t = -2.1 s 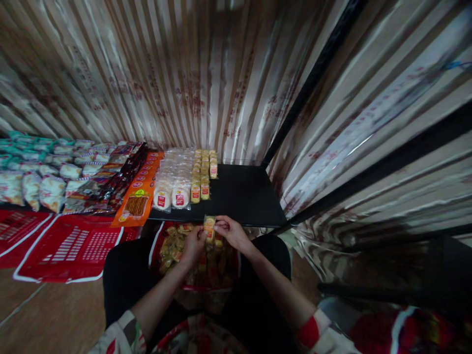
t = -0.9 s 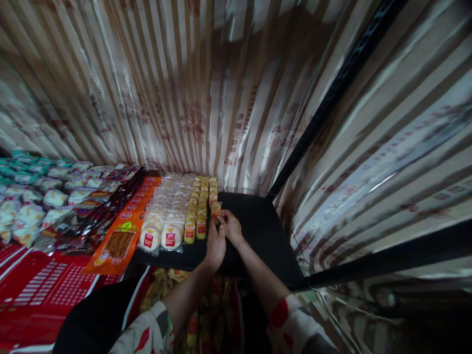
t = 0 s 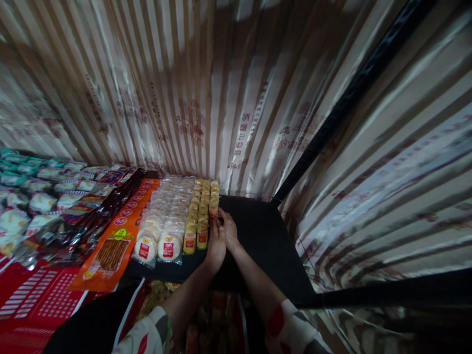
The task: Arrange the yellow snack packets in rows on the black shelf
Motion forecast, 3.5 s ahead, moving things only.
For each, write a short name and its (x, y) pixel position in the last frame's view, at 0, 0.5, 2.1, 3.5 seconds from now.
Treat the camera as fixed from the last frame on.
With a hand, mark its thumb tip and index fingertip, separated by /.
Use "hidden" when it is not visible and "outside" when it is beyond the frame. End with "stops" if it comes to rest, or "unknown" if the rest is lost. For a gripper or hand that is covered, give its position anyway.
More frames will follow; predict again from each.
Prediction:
left hand: (220, 226)/(216, 218) (221, 227)/(215, 219) (166, 291)/(174, 277) (218, 269)/(219, 253)
right hand: (217, 219)/(217, 209) (216, 219)/(218, 208) (173, 296)/(172, 287) (222, 253)/(225, 245)

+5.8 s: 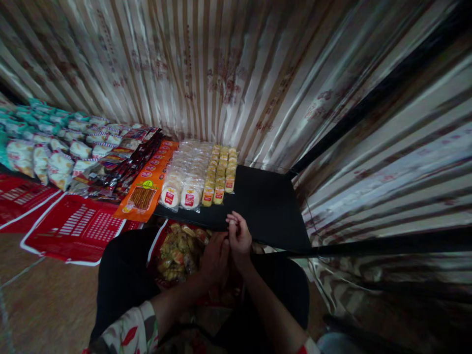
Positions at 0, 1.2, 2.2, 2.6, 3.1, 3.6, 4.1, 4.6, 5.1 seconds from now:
yellow snack packet: hidden (197, 256) (217, 239) (232, 210) (233, 189) (229, 189) stops
left hand: (226, 239)/(233, 234) (192, 256)/(195, 255) (213, 245)/(214, 247) (230, 224)/(232, 214) (235, 205)/(237, 197) (232, 204)/(234, 194) (231, 204)/(233, 195) (229, 204)/(233, 200) (194, 252)/(201, 250)
right hand: (233, 222)/(233, 213) (204, 267)/(199, 252) (220, 252)/(219, 244) (236, 217)/(235, 212) (236, 195)/(236, 190) (234, 195)/(235, 186) (236, 193)/(237, 184) (240, 187)/(239, 180) (222, 240)/(216, 235)

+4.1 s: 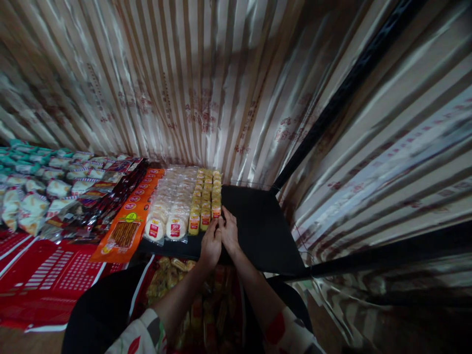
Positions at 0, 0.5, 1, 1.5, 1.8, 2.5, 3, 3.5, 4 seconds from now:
yellow snack packet: hidden hidden hidden hidden hidden (201, 288) (218, 243) (218, 220) (216, 220)
left hand: (218, 230)/(219, 219) (216, 230)/(219, 224) (182, 292)/(190, 288) (182, 313)/(186, 308) (190, 312)/(193, 309) (198, 297)/(197, 291) (212, 261)/(214, 247) (215, 245)/(218, 231) (215, 245)/(219, 229)
right hand: (221, 216)/(223, 206) (224, 210)/(223, 203) (210, 273)/(203, 268) (200, 307)/(198, 292) (199, 305)/(195, 293) (210, 295)/(208, 279) (222, 250)/(224, 235) (221, 228)/(221, 218) (220, 226)/(220, 215)

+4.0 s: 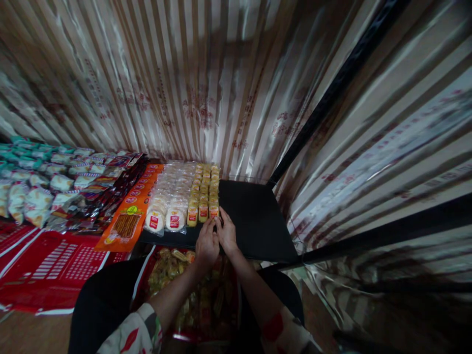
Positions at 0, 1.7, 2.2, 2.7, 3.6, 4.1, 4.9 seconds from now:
yellow snack packet: hidden hidden hidden (191, 275) (201, 267) (198, 274) (202, 229)
left hand: (213, 235)/(217, 221) (161, 324)/(175, 316) (175, 307)/(178, 304) (189, 278)/(188, 272) (196, 283)/(199, 266) (192, 279)/(197, 277) (197, 249)/(201, 234)
right hand: (218, 217)/(218, 208) (178, 329)/(175, 307) (183, 308)/(181, 295) (193, 282)/(194, 276) (205, 270)/(205, 262) (203, 284)/(196, 262) (207, 231)/(211, 225)

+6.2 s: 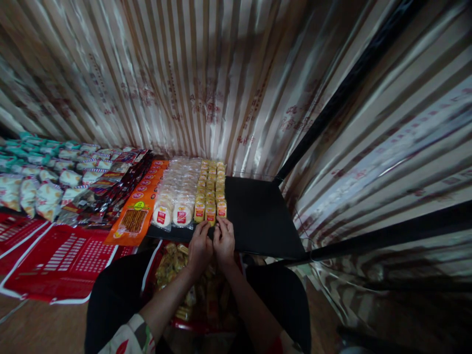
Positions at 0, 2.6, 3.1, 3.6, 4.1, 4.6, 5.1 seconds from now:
yellow snack packet: hidden (180, 281) (190, 268) (193, 271) (196, 267) (210, 249) (221, 222)
left hand: (205, 239)/(212, 224) (170, 281)/(173, 280) (181, 279)/(181, 268) (180, 281)/(185, 261) (192, 270)/(191, 258) (207, 256)/(207, 240) (218, 244)/(219, 227)
right hand: (219, 228)/(217, 216) (181, 290)/(182, 281) (196, 277)/(198, 267) (205, 280)/(207, 272) unknown

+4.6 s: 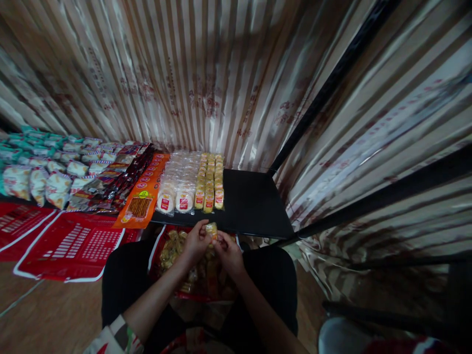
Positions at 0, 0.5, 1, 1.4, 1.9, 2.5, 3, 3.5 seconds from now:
yellow snack packet: (211, 231) (221, 208) stops
left hand: (209, 235)/(208, 222) (218, 225)/(219, 211) (216, 226)/(221, 216) (216, 227)/(223, 216) (216, 227)/(223, 218) (186, 270)/(189, 270) (194, 263)/(195, 264) (194, 255)/(195, 257)
right hand: (214, 241)/(213, 233) (224, 213)/(224, 210) (223, 208)/(223, 205) (223, 207)/(224, 199) (222, 207)/(223, 198) (198, 270)/(194, 267) (201, 266)/(194, 259) (204, 259)/(198, 250)

